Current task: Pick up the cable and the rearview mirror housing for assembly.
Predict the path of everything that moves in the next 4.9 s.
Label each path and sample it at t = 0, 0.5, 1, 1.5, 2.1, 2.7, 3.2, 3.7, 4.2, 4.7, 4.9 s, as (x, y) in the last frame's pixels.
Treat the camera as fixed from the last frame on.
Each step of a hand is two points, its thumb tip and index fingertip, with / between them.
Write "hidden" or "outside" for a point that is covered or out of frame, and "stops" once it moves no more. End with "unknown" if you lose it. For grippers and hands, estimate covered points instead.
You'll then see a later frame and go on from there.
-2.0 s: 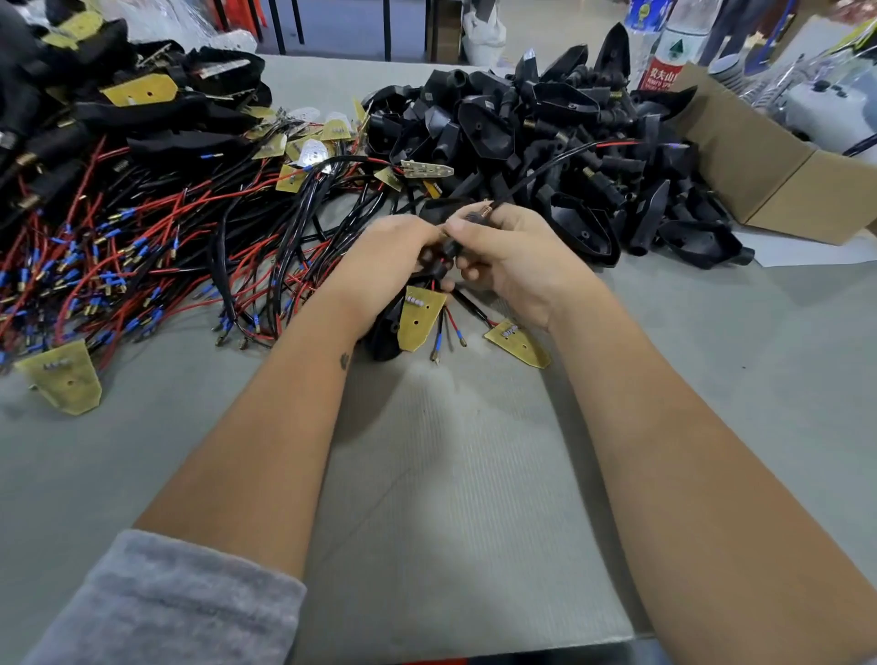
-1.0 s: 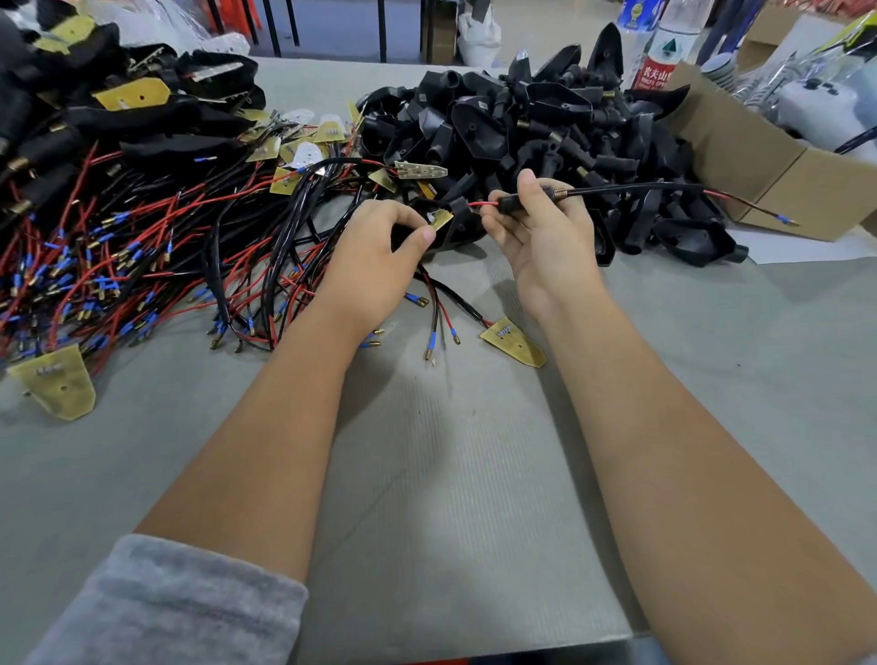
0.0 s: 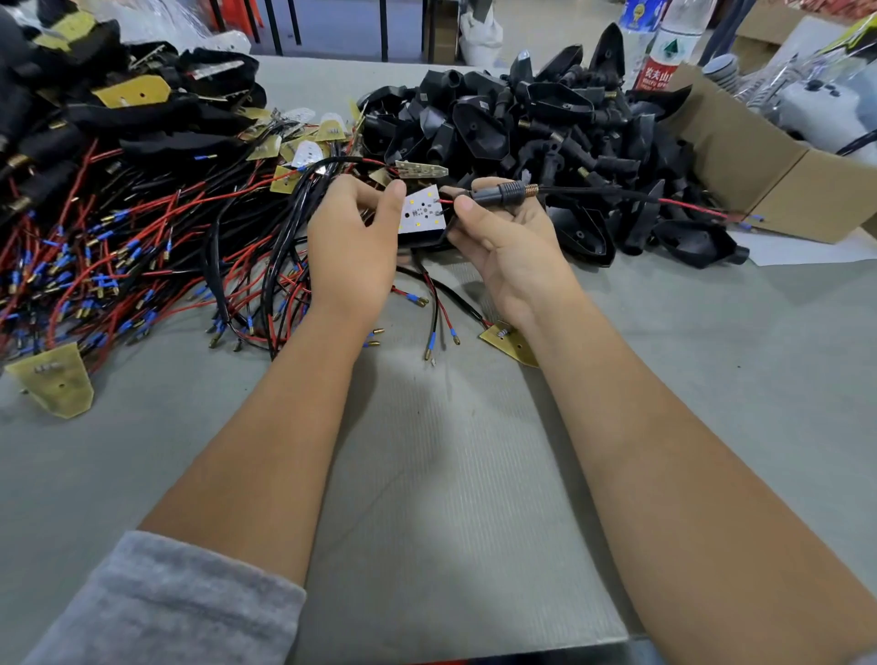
black mirror housing with wired LED board: (422, 219) (434, 225) (447, 265) (427, 246) (390, 328) (385, 343) (375, 360) (372, 380) (366, 375) (358, 361) (357, 358)
left hand: (391, 178)/(385, 212) (420, 208)/(425, 206) (442, 255)/(451, 245) (416, 221)/(409, 238) (404, 209)/(430, 227) (444, 219)/(461, 233) (425, 229)/(423, 246) (434, 247)/(431, 261) (448, 239)/(447, 261) (435, 253)/(443, 266) (430, 248)/(436, 266)
right hand: (453, 208)/(471, 190) (475, 194)/(483, 190) (471, 179)/(469, 192) (421, 227)/(429, 225) (377, 323)/(416, 295) (513, 159)/(491, 173) (536, 166)/(514, 182) (537, 170)/(531, 174) (550, 169)/(541, 172) (533, 198)/(509, 124) (454, 249)/(423, 252)

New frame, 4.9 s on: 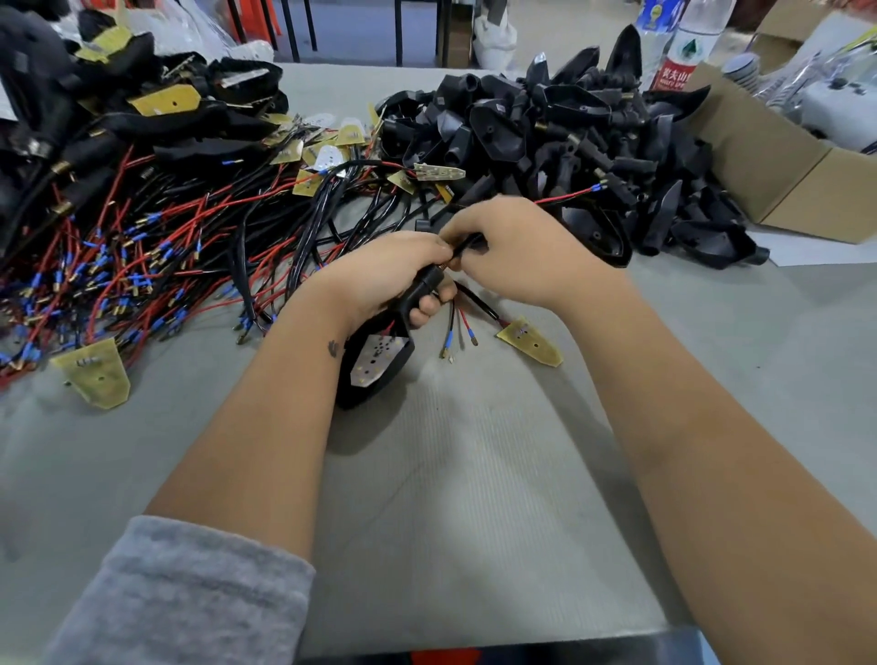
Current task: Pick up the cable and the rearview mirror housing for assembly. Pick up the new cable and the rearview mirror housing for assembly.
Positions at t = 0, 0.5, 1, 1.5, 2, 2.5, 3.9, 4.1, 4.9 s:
black mirror housing with wired LED board: (375, 357) (428, 156) (167, 98) (6, 25) (41, 77) stops
black and red cable with LED board: (348, 165) (348, 165) (348, 165) (348, 165) (348, 165) (343, 170) (509, 188) (494, 182) (525, 199)
black mirror housing: (470, 226) (470, 226) (470, 226) (470, 226) (470, 226) (470, 226) (470, 226) (470, 226) (429, 250)
left hand: (448, 250)/(453, 267) (397, 144)/(416, 180) (141, 64)/(176, 66) (0, 59)/outside (328, 206)/(343, 173) (304, 188)/(310, 182) (424, 213)/(404, 249) (428, 217)/(431, 239) (428, 256)/(432, 245)
right hand: (471, 250)/(441, 253) (483, 131)/(459, 123) (204, 155)/(197, 140) (112, 217)/(108, 232) (392, 229)/(386, 250) (432, 238)/(417, 254) (580, 156)/(561, 154) (512, 166)/(494, 163) (444, 231)/(437, 240)

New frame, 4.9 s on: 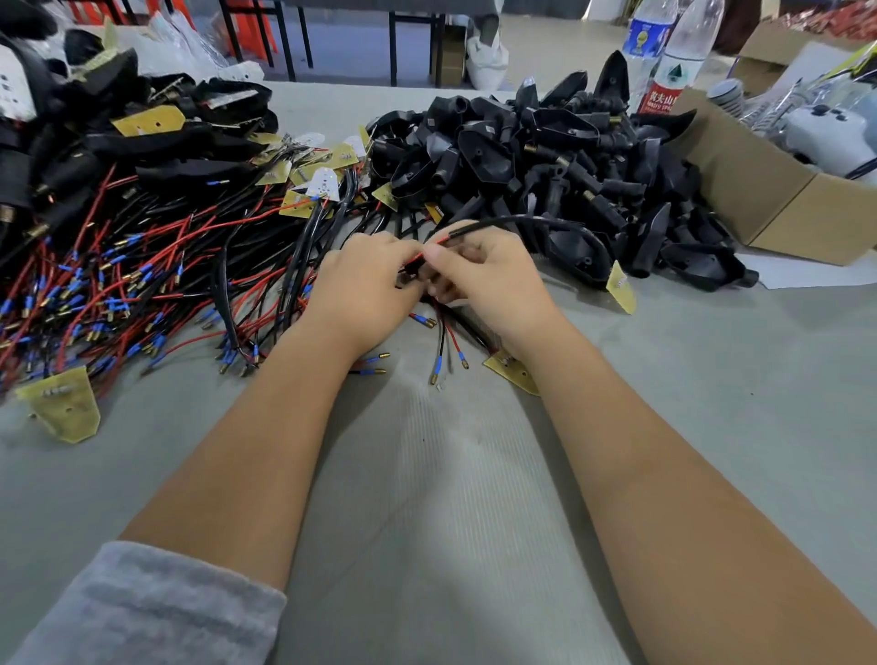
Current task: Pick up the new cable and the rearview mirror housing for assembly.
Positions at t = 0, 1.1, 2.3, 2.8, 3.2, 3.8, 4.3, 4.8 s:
black and red cable with LED board: (514, 221) (571, 206) (564, 213) (533, 225) (504, 226) (473, 218) (420, 226) (349, 227)
black mirror housing: (418, 270) (442, 246) (443, 234) (443, 235) (444, 221) (457, 218) (445, 217) (422, 218)
left hand: (416, 276)/(421, 265) (414, 244)/(413, 222) (431, 246)/(407, 191) (396, 214)/(423, 208) (358, 204)/(391, 215) (375, 207)/(405, 197) (381, 215)/(413, 212) (340, 214)/(373, 218)
right hand: (432, 252)/(425, 261) (498, 231)/(489, 222) (467, 235)/(468, 227) (465, 221)/(459, 225) (472, 221)/(470, 228) (484, 214)/(481, 230) (452, 242)/(467, 231) (492, 217)/(498, 213)

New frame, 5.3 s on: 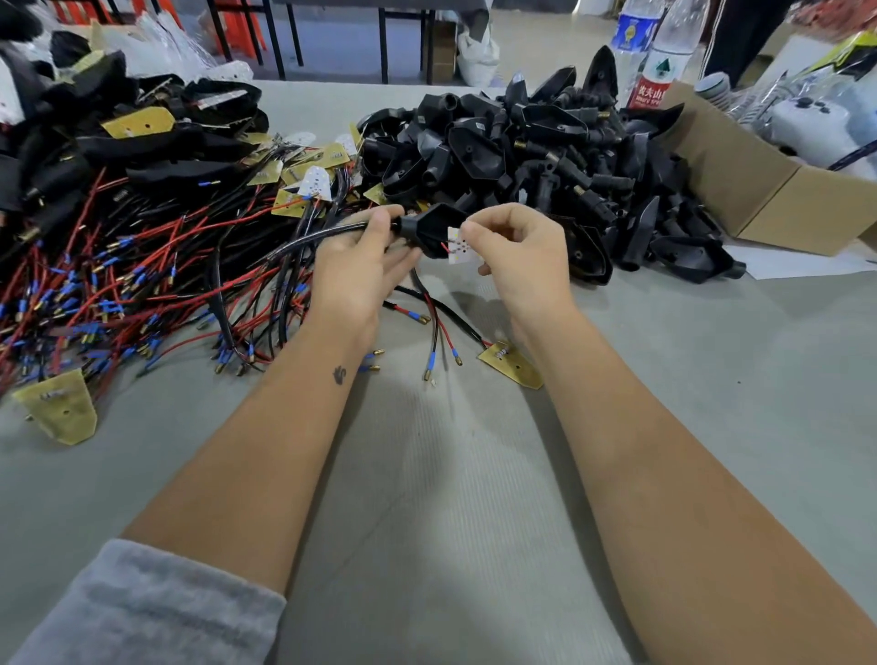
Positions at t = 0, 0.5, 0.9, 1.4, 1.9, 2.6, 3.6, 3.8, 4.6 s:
black and red cable with LED board: (336, 230) (328, 233) (303, 229) (418, 209) (413, 218) (375, 249) (374, 338) (379, 352) (378, 353)
black mirror housing: (438, 230) (444, 246) (432, 249) (425, 346) (463, 371) (473, 387) stops
black tubular mounting stem: hidden hidden hidden hidden hidden hidden (591, 202) (571, 158) (472, 209)
left hand: (380, 216)/(404, 214) (385, 220)/(408, 229) (359, 215)/(388, 228) (456, 258)/(456, 297) (382, 214)/(407, 221) (312, 196)/(335, 204) (388, 220)/(397, 218) (402, 232)/(413, 229) (416, 225)/(430, 240)
right hand: (467, 232)/(465, 230) (468, 233)/(478, 236) (455, 252)/(478, 256) (439, 219)/(422, 245) (439, 253)/(436, 278) (411, 275)/(411, 301) (573, 203)/(566, 213) (564, 181)/(556, 176) (454, 200)/(454, 213)

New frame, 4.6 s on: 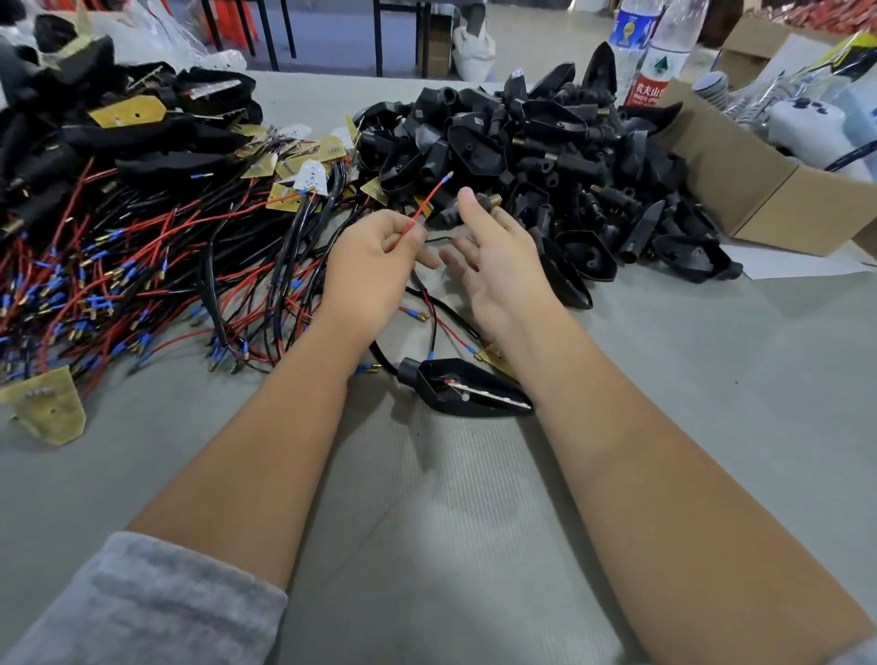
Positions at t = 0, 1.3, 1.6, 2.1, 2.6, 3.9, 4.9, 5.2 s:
black and red cable with LED board: (377, 352) (371, 353) (371, 352) (372, 354) (374, 358) (384, 337) (430, 312) (434, 313)
black mirror housing: (466, 388) (462, 404) (462, 404) (461, 401) (462, 401) (472, 416) (462, 432) (458, 435)
black tubular mounting stem: (473, 207) (499, 209) (489, 212) (501, 212) (505, 212) (445, 231) (473, 227) (479, 226)
left hand: (416, 222)/(430, 238) (404, 224)/(419, 224) (401, 221)/(416, 219) (414, 228)/(430, 223) (425, 239)/(443, 240) (398, 233)/(416, 216) (408, 220)/(420, 223) (414, 224)/(421, 232)
right hand: (454, 197)/(455, 211) (497, 193)/(484, 208) (477, 204)/(475, 204) (498, 193)/(486, 209) (499, 192)/(489, 209) (435, 232)/(451, 218) (506, 212)/(467, 216) (510, 212)/(471, 216)

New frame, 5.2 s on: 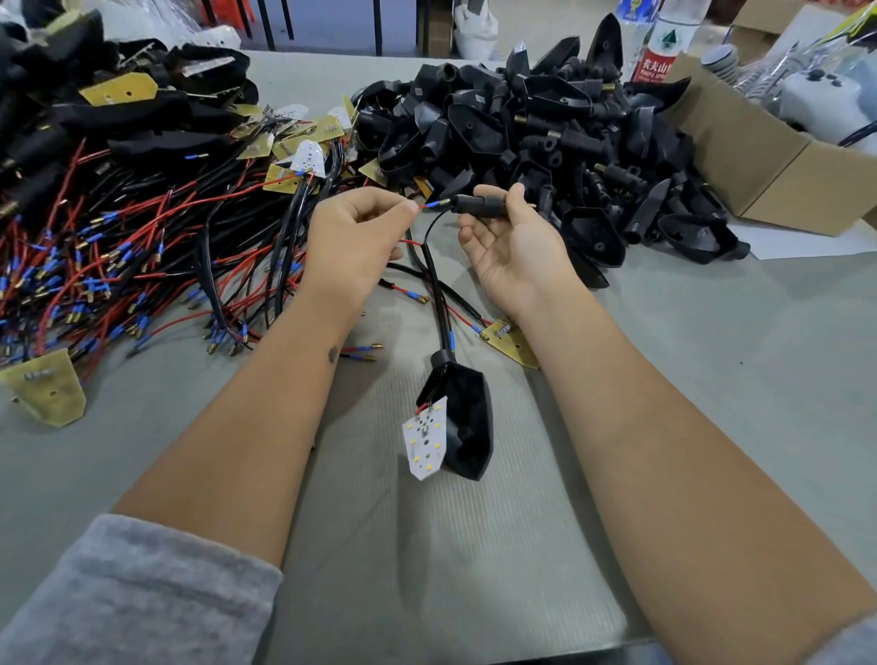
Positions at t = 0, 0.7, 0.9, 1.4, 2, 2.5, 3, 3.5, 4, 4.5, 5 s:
black and red cable with LED board: (434, 295) (433, 295) (433, 295) (433, 296) (435, 296) (435, 296) (439, 295) (439, 297) (441, 296) (435, 295) (416, 295)
black tubular mounting stem: (480, 206) (470, 207) (469, 206) (465, 207) (458, 211) (448, 205) (453, 205) (455, 206) (466, 200) stops
left hand: (413, 203)/(421, 211) (414, 211)/(419, 224) (420, 210)/(425, 220) (421, 208)/(423, 218) (423, 206)/(426, 220) (415, 205)/(423, 202) (427, 210)/(432, 213) (432, 226)/(432, 218) (433, 235)/(429, 222) (446, 215)/(439, 205) (430, 220)/(431, 215)
right hand: (512, 191)/(472, 196) (497, 181)/(463, 196) (495, 177)/(465, 195) (487, 178)/(459, 194) (480, 182)/(458, 187) (447, 197)/(448, 198) (446, 193)/(454, 199) (443, 195)/(453, 203) (456, 189)/(460, 199) (456, 181)/(456, 198) (458, 179)/(467, 208)

